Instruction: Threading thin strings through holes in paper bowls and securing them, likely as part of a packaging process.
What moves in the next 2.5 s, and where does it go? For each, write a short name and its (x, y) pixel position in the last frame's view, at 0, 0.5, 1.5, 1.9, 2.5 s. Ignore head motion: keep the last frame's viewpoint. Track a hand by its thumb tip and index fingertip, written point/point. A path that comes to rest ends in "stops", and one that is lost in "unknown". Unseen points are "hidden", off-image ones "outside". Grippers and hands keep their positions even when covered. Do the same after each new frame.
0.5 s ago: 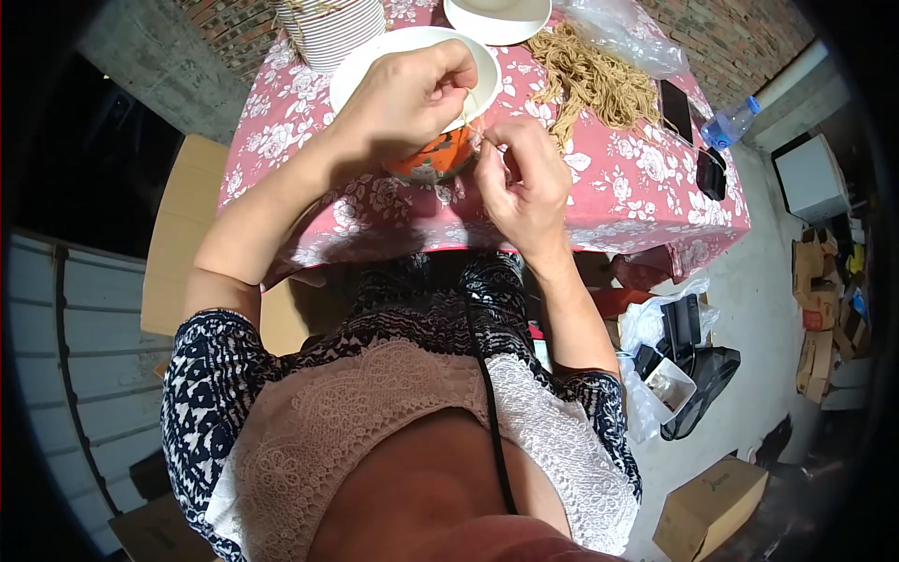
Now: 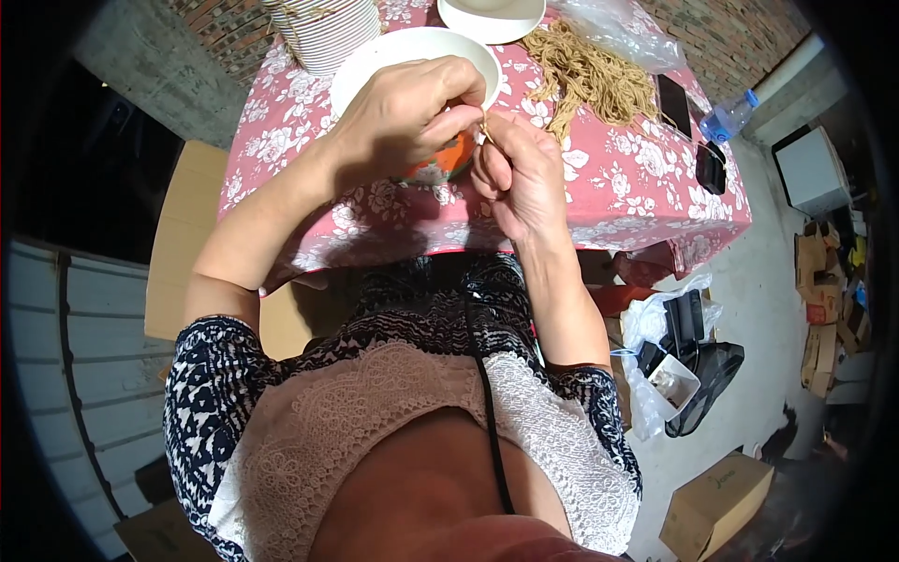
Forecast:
orange paper bowl with white inside: (417, 101) (417, 99) (405, 81) (397, 86) (397, 86)
thin tan string: (485, 126) (481, 130) (453, 99) (472, 105) (472, 105)
left hand: (472, 109)/(470, 100) (471, 114)/(463, 112) (382, 81)/(388, 66) (299, 89)/(349, 48) (478, 107)/(476, 84)
right hand: (496, 116)/(480, 127) (499, 118)/(480, 121) (480, 192)/(495, 179) (505, 195)/(521, 188) (625, 111)/(584, 111)

